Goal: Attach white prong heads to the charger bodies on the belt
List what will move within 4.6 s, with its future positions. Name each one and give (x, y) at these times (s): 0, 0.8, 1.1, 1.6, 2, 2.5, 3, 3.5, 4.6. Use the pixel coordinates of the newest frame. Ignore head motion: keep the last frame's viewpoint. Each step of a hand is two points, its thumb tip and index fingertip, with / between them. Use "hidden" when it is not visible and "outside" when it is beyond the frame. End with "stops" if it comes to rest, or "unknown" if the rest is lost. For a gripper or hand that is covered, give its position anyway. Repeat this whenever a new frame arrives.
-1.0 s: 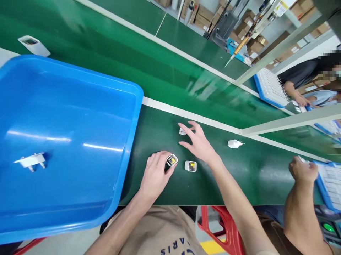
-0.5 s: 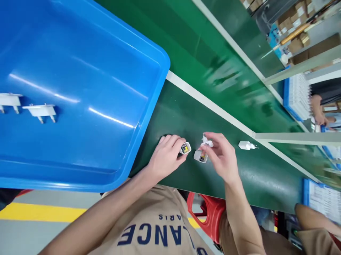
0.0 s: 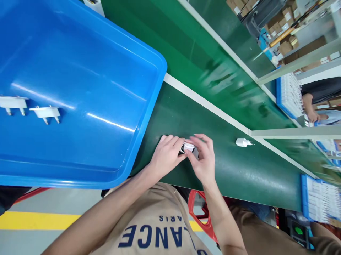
white charger body: (183, 148) (184, 150) (185, 149) (227, 159) (279, 171) hidden hidden hidden hidden
white prong head: (47, 113) (47, 113) (47, 113) (32, 117) (155, 140) (239, 171) (232, 156) (213, 135) (209, 135)
white charger body: (94, 6) (94, 6) (94, 6) (94, 6) (94, 6) (179, 104) (206, 136) stops
left hand: (187, 150)/(184, 144) (186, 150)/(184, 146) (189, 152)/(186, 145) (50, 118)/(42, 104) (162, 142)/(151, 136) (189, 70)/(186, 58) (202, 140)/(209, 136) (201, 139)/(206, 133) (201, 138)/(205, 135)
right hand: (189, 149)/(190, 139) (187, 149)/(187, 153) (186, 148)/(185, 151) unknown

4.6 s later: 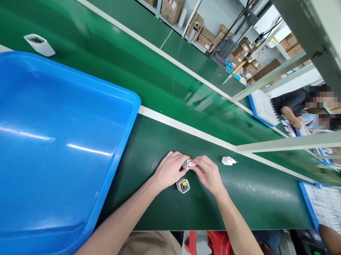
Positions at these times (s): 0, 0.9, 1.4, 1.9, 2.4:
left hand: (186, 167)/(189, 162) (189, 168)/(189, 161) (189, 171)/(184, 170) (187, 169)/(183, 170) (191, 172)/(184, 169)
right hand: (193, 165)/(190, 164) (196, 165)/(197, 165) (190, 170)/(191, 170) (190, 170)/(190, 174) (193, 168)/(192, 166)

